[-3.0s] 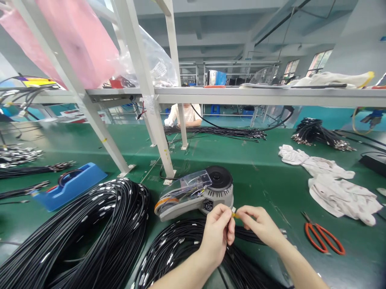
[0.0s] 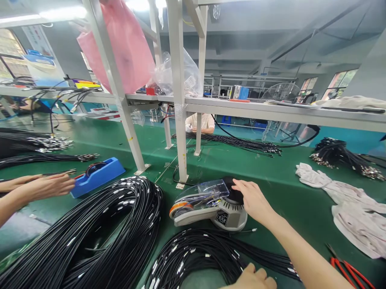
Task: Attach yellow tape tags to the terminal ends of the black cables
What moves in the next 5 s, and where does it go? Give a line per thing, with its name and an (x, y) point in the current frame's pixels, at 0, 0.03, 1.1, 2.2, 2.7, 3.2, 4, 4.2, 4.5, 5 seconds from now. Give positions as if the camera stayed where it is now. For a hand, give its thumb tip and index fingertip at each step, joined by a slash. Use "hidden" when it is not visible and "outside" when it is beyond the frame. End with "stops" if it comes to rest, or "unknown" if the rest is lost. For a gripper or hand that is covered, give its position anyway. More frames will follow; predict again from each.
black cable with metal terminal: hidden hidden hidden (289, 270) (292, 271) (269, 254) (268, 264) (269, 265) (268, 264) (263, 255)
left hand: outside outside (288, 282)/(287, 270) (286, 278)/(295, 286) (296, 260)/(303, 282) (277, 247)/(271, 251) (277, 250)/(272, 256) (277, 252)/(273, 255) (275, 250)/(267, 253) (267, 245)/(269, 250)
right hand: (247, 195)/(231, 180) (247, 195)/(231, 180) (325, 243)/(315, 234) (327, 259)/(321, 259) (294, 250)/(285, 247) (274, 241)/(269, 237) (273, 245)/(268, 243) (269, 245)/(265, 238) (266, 233)/(265, 236) (267, 240)/(262, 237)

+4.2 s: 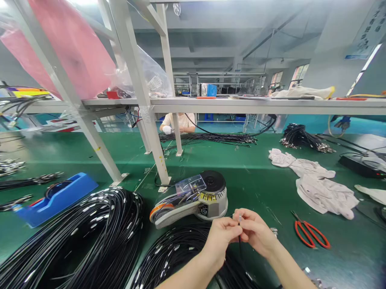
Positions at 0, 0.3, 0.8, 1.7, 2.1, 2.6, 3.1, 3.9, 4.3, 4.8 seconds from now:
black cable with metal terminal: (239, 239) (238, 239) (235, 232) (239, 239) (239, 238) (237, 237) (226, 229) (222, 226) (225, 230) (227, 229)
yellow tape tag: hidden hidden hidden hidden hidden hidden (224, 193) (233, 181) (228, 212) (228, 212)
left hand: (244, 226)/(243, 230) (244, 226)/(238, 230) (239, 223)/(241, 227) (239, 226)/(241, 230) (239, 223)/(239, 229) (238, 225)/(238, 231) (229, 214)/(228, 215) (225, 210)/(224, 211) (230, 213)/(228, 214) (230, 213)/(230, 216)
right hand: (239, 222)/(236, 218) (236, 213)/(236, 216) (237, 219)/(234, 217) (242, 214)/(238, 221) (237, 221)/(236, 221) (239, 219)/(234, 213) (224, 190)/(226, 198) (233, 182)/(236, 191) (230, 211)/(234, 222) (229, 211)/(234, 222)

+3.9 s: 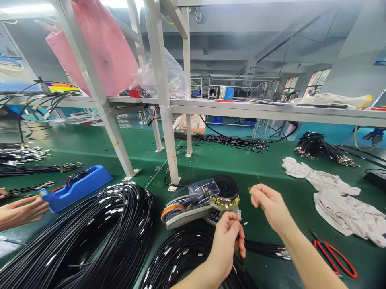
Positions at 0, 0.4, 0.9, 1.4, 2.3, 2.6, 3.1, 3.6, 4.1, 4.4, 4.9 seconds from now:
black cable with metal terminal: (238, 238) (241, 242) (242, 241) (242, 243) (243, 242) (242, 243) (243, 244) (246, 241) (252, 253) hidden hidden
yellow tape tag: (250, 190) (244, 223) (244, 223) (244, 224) (243, 221) (243, 220) (243, 221) (248, 225) (254, 239) hidden hidden
left hand: (242, 221)/(239, 221) (246, 225)/(244, 226) (247, 225)/(245, 227) (246, 226)/(244, 229) (247, 225)/(239, 227) (247, 226)/(240, 228) (246, 226)/(247, 232) (249, 229)/(249, 238) (253, 241)/(252, 254) outside (279, 253)/(280, 255)
right hand: (250, 191)/(253, 201) (246, 222)/(250, 234) (246, 222)/(250, 235) (247, 224)/(251, 236) (246, 223)/(241, 219) (246, 219)/(245, 225) (246, 218)/(245, 229) (248, 223)/(252, 234) (257, 239)/(254, 241) (274, 223)/(272, 229) (292, 225)/(287, 227)

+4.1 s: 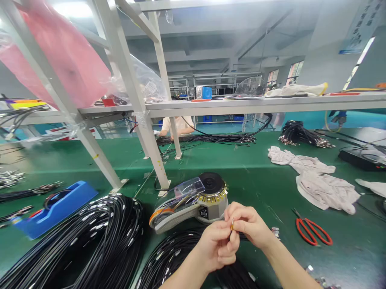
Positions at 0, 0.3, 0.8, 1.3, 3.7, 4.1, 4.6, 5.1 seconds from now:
black cable with metal terminal: hidden hidden (261, 233) (251, 229) (230, 230) (225, 227) (231, 220) (230, 221)
yellow tape tag: hidden hidden hidden hidden (226, 162) (235, 213) (234, 207) (234, 208)
left hand: (232, 228)/(232, 240) (266, 285)/(276, 277) (265, 236)/(266, 237) (255, 228)/(257, 225) (229, 225)/(230, 225) (226, 212)/(225, 213) (236, 207)/(232, 208) (234, 206)/(230, 209)
right hand: (234, 225)/(232, 228) (254, 209)/(253, 215) (272, 208)/(270, 211) (266, 217)/(263, 219) (227, 162)/(230, 166) (238, 207)/(243, 218) (237, 208)/(236, 216) (237, 209)/(238, 213)

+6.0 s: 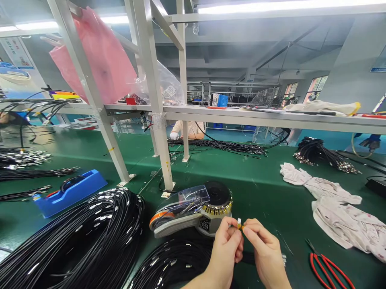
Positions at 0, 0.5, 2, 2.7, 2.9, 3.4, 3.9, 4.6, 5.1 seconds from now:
left hand: (243, 228)/(238, 228) (243, 228)/(239, 228) (234, 224)/(240, 235) (235, 225)/(239, 235) (238, 225)/(239, 233) (235, 225)/(236, 235) (239, 227)/(236, 232) (247, 235)/(241, 233) (245, 232)/(240, 233)

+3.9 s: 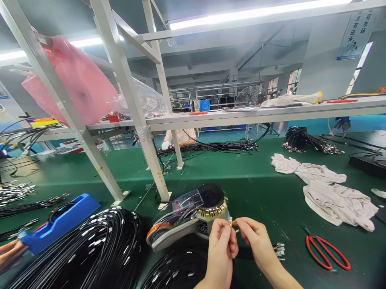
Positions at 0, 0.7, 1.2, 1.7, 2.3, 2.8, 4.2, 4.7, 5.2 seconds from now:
left hand: (230, 223)/(229, 229) (238, 230)/(233, 229) (236, 227)/(232, 230) (234, 225)/(231, 228) (235, 227)/(233, 231) (236, 227)/(234, 232) (236, 227)/(234, 232) (225, 221)/(227, 230) (238, 233)/(232, 233)

